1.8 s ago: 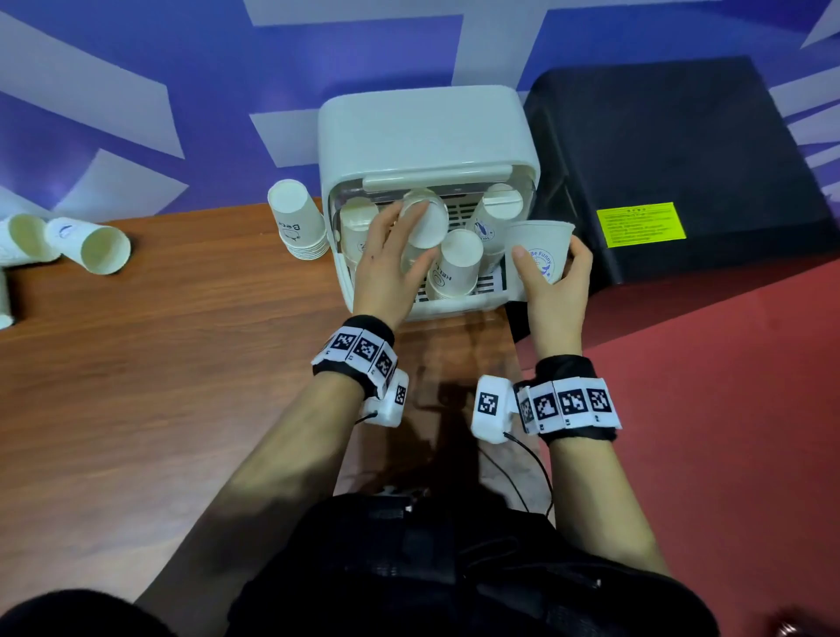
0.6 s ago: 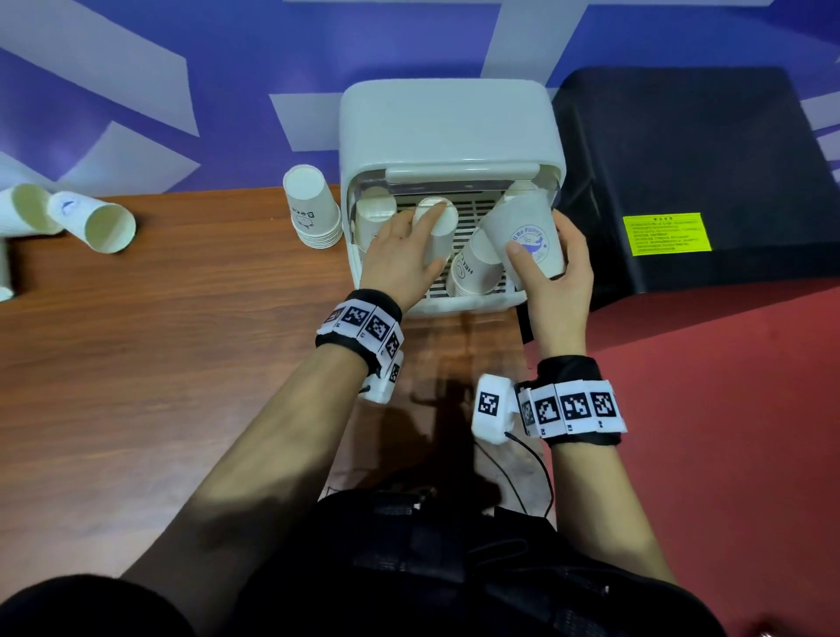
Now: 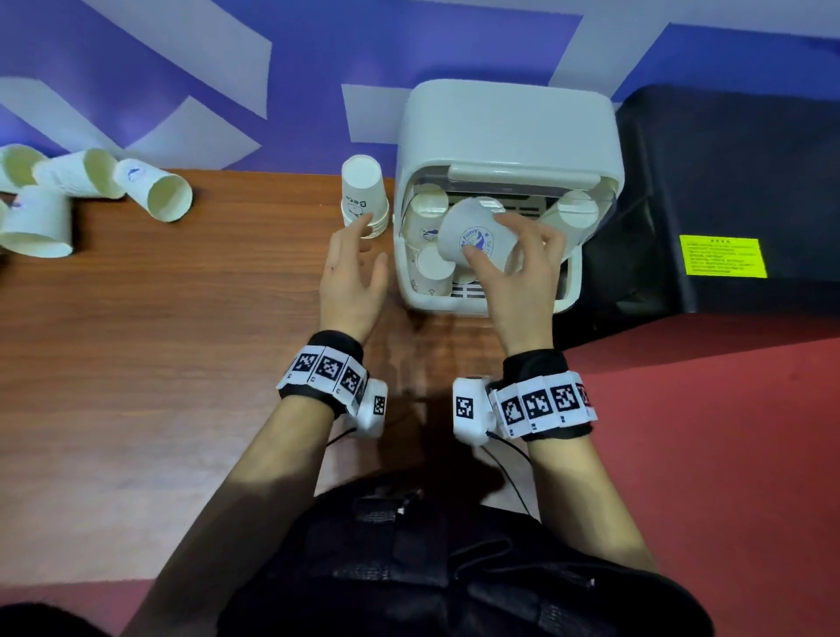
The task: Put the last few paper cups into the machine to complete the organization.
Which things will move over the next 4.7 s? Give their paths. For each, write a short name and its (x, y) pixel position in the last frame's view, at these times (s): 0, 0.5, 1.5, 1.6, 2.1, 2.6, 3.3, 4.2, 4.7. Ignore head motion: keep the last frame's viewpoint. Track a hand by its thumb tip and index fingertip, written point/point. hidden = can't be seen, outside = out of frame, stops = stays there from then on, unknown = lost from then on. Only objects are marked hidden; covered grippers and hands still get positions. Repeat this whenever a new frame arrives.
white paper cup with blue logo: (475, 236) (441, 218) (426, 217) stops
white paper cup with blue logo: (37, 221) (37, 221) (37, 221) (37, 221) (37, 221) (37, 221) (37, 221) (35, 228) (19, 291)
left hand: (379, 260)/(369, 217) (356, 264)/(348, 227) (370, 264)/(366, 228) (367, 266)/(363, 229) (308, 302)/(300, 259) (60, 319)/(48, 283) outside outside outside
right hand: (469, 250)/(489, 221) (431, 230)/(469, 201) (444, 253)/(424, 204) (442, 249)/(423, 205) (344, 303)/(346, 257) (99, 330)/(114, 281) outside (6, 251)/(8, 239) outside

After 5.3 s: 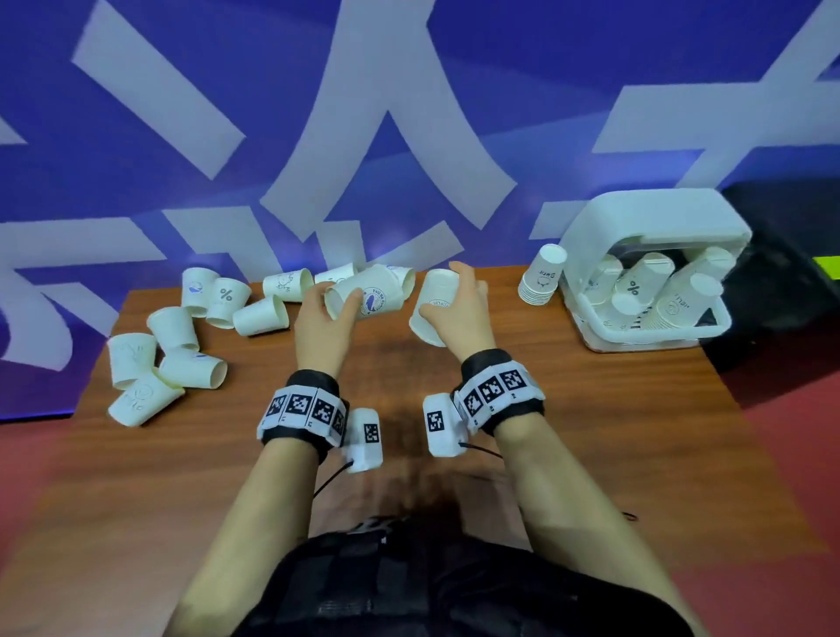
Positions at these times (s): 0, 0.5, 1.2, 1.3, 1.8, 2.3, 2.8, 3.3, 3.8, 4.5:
white paper cup with blue logo: (365, 293) (530, 284) (657, 280) (659, 276) (640, 263) (630, 263) (617, 264) (619, 261) hidden hidden
white paper cup with blue logo: (434, 306) (596, 298) (708, 289) (709, 287) (718, 277) (716, 272) (711, 272) (672, 270) (636, 268) (611, 269)
left hand: (360, 288)/(338, 284) (532, 280)/(504, 266) (653, 294)/(645, 265) (654, 292)/(652, 263) (630, 297)/(645, 265) (620, 296)/(629, 269) (609, 310)/(618, 269) (601, 303)/(605, 278) (561, 323)/(565, 293) (556, 327)/(560, 297)
right hand: (429, 306)/(450, 266) (598, 296)/(624, 274) (719, 278)/(733, 268) (719, 276)/(736, 266) (733, 268)/(749, 255) (733, 262)/(747, 251) (725, 263)/(740, 251) (684, 267)/(695, 247) (634, 277)/(652, 264) (637, 294)/(623, 258)

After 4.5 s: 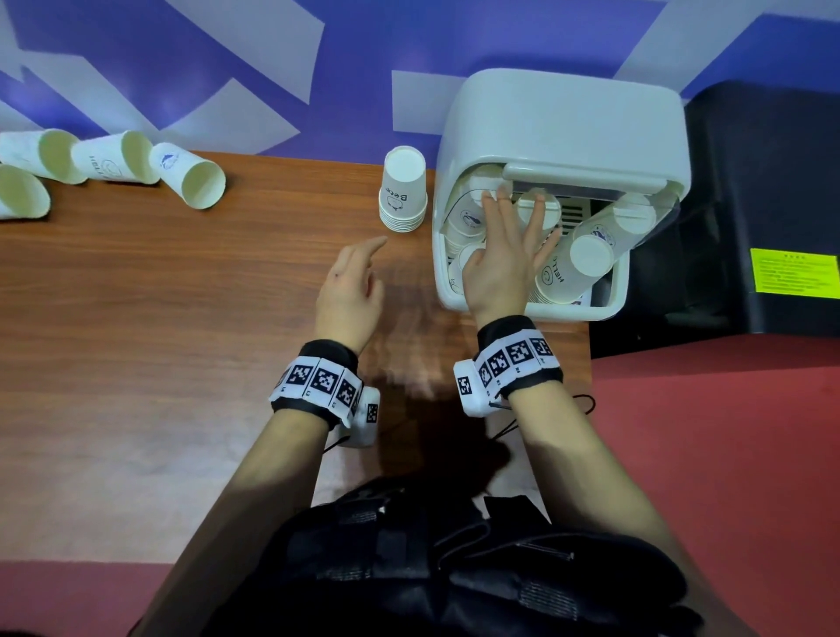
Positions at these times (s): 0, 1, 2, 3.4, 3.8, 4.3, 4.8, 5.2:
white HELLO smiley paper cup: outside outside outside outside outside outside (229, 245) (330, 241)
white paper cup with blue logo: outside outside outside outside outside (109, 264) (354, 288) (471, 278)
left hand: (367, 283)/(383, 240) (310, 294)/(319, 242) outside outside outside outside (215, 279)/(184, 220) (323, 274)/(287, 218)
right hand: (491, 255)/(490, 193) (408, 291)/(415, 227) outside outside outside (108, 266)/(172, 230) (358, 287)/(411, 255) (474, 283)/(518, 246)

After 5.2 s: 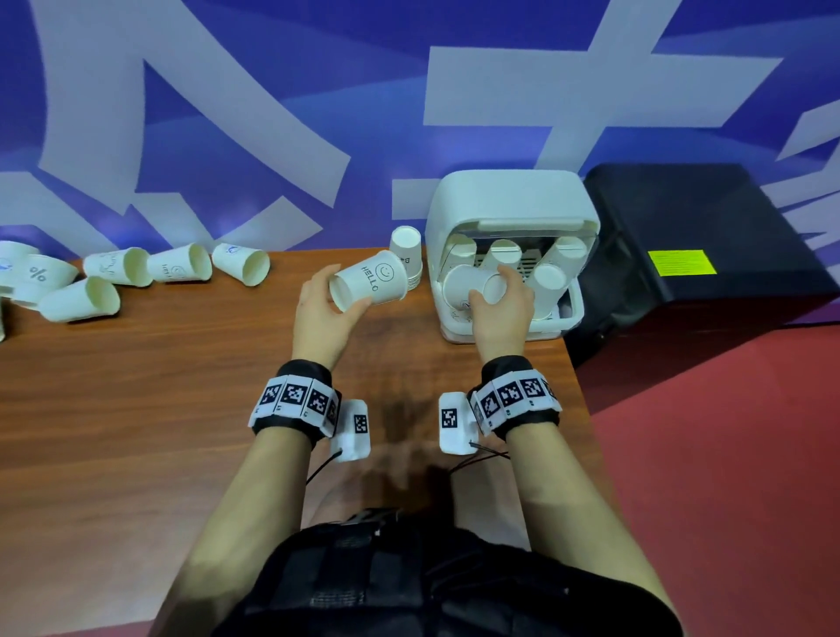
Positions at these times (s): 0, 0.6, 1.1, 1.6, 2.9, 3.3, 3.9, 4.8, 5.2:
white HELLO smiley paper cup: (369, 281) (374, 268) (376, 279) (383, 286) (513, 272) (556, 270) (546, 285) (536, 286) (536, 286)
white paper cup with blue logo: (472, 288) (481, 253) (473, 252) (464, 253) stops
left hand: (370, 299)/(341, 267) (373, 287)/(345, 258) (373, 296)/(347, 271) (382, 301)/(357, 277) (509, 286)/(495, 247) (553, 275)/(559, 242) (553, 287)/(551, 261) (396, 282)/(394, 249) (223, 331)/(212, 297)
right hand: (474, 293)/(498, 266) (473, 267)/(487, 269) (468, 268)/(474, 266) (482, 278)/(480, 246) (567, 323)/(569, 292) (591, 327)/(597, 298) (584, 325)/(595, 298) (510, 299)/(526, 267) (329, 321)/(332, 289)

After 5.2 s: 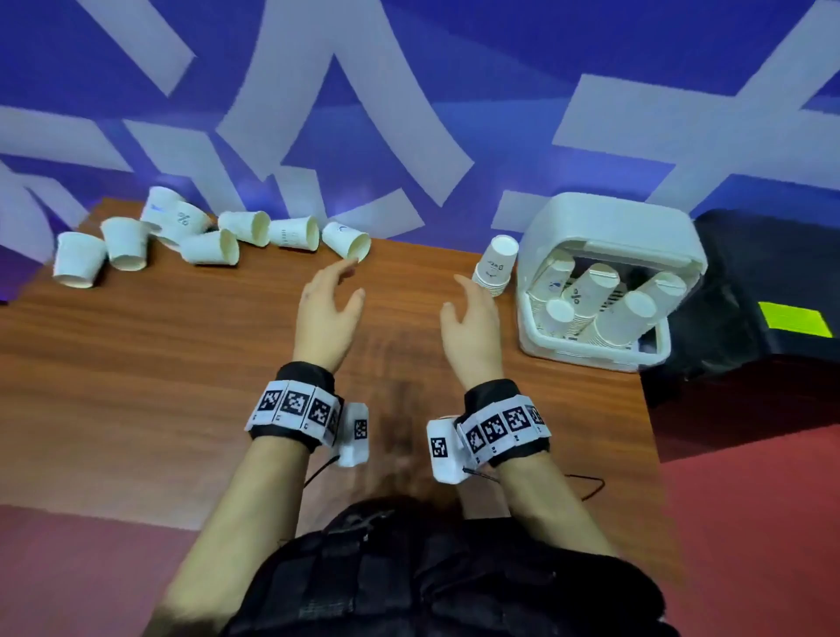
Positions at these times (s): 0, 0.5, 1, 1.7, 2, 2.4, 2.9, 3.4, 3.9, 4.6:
white HELLO smiley paper cup: (126, 243) (126, 243) (126, 243) (124, 238) (144, 240) (134, 245) (187, 246) (378, 277) (511, 305) (484, 282)
white paper cup with rabbit drawing: (210, 248) (210, 248) (210, 248) (209, 257) (218, 268) (225, 266) (291, 277) (471, 316) (614, 355) (560, 306)
left hand: (355, 291)/(353, 260) (155, 276)/(153, 251) (106, 255)/(102, 239) (134, 246)/(100, 230) (144, 251)/(101, 236) (126, 262)/(96, 233) (174, 266)/(158, 231) (372, 292)/(360, 258) (510, 316)/(493, 284) (478, 286)/(462, 269)
right hand: (446, 302)/(451, 274) (238, 282)/(248, 256) (185, 250)/(197, 232) (199, 258)/(202, 236) (197, 274)/(221, 237) (200, 260)/(231, 238) (278, 271)/(310, 253) (471, 308)/(503, 299) (613, 359)/(647, 345) (572, 310)/(570, 278)

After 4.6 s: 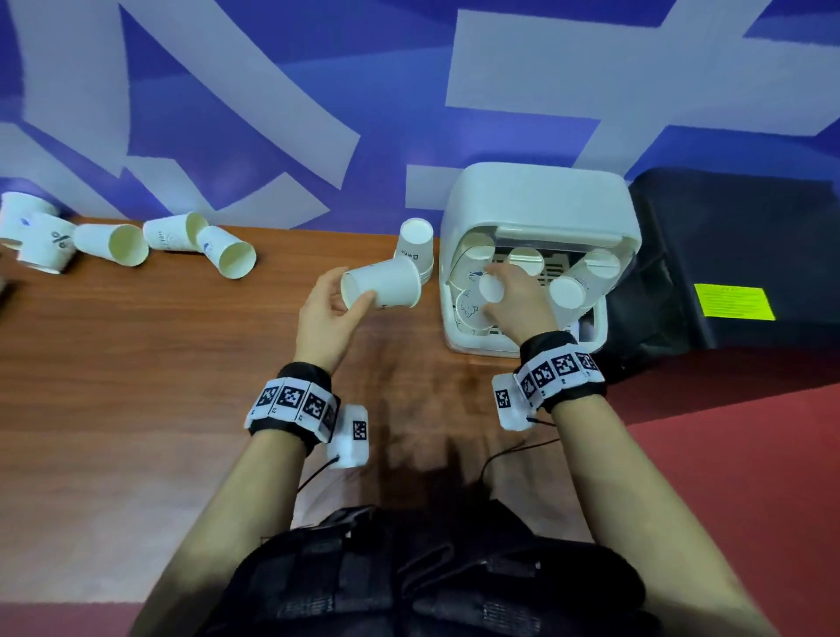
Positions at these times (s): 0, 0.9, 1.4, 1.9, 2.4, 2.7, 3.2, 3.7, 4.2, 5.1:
white HELLO smiley paper cup: (382, 285) (469, 287) (555, 281) (564, 302) (555, 303) stops
white paper cup with percent sign: (49, 243) (49, 243) (49, 243) (49, 243) (49, 243) (49, 243) (49, 243) (49, 243) (49, 243) (42, 270)
left hand: (369, 295)/(352, 274) (454, 283)/(440, 269) (560, 282)/(537, 250) (564, 308)/(569, 272) (494, 309)/(498, 277) (373, 326)/(369, 289) (115, 339)/(107, 306) outside outside outside
right hand: (489, 307)/(487, 269) (535, 326)/(545, 287) (620, 364)/(642, 326) (608, 370)/(633, 341) (576, 357)/(593, 324) (466, 330)/(478, 295) (180, 346)/(196, 304) outside outside/(33, 230) (12, 269)/(58, 262)

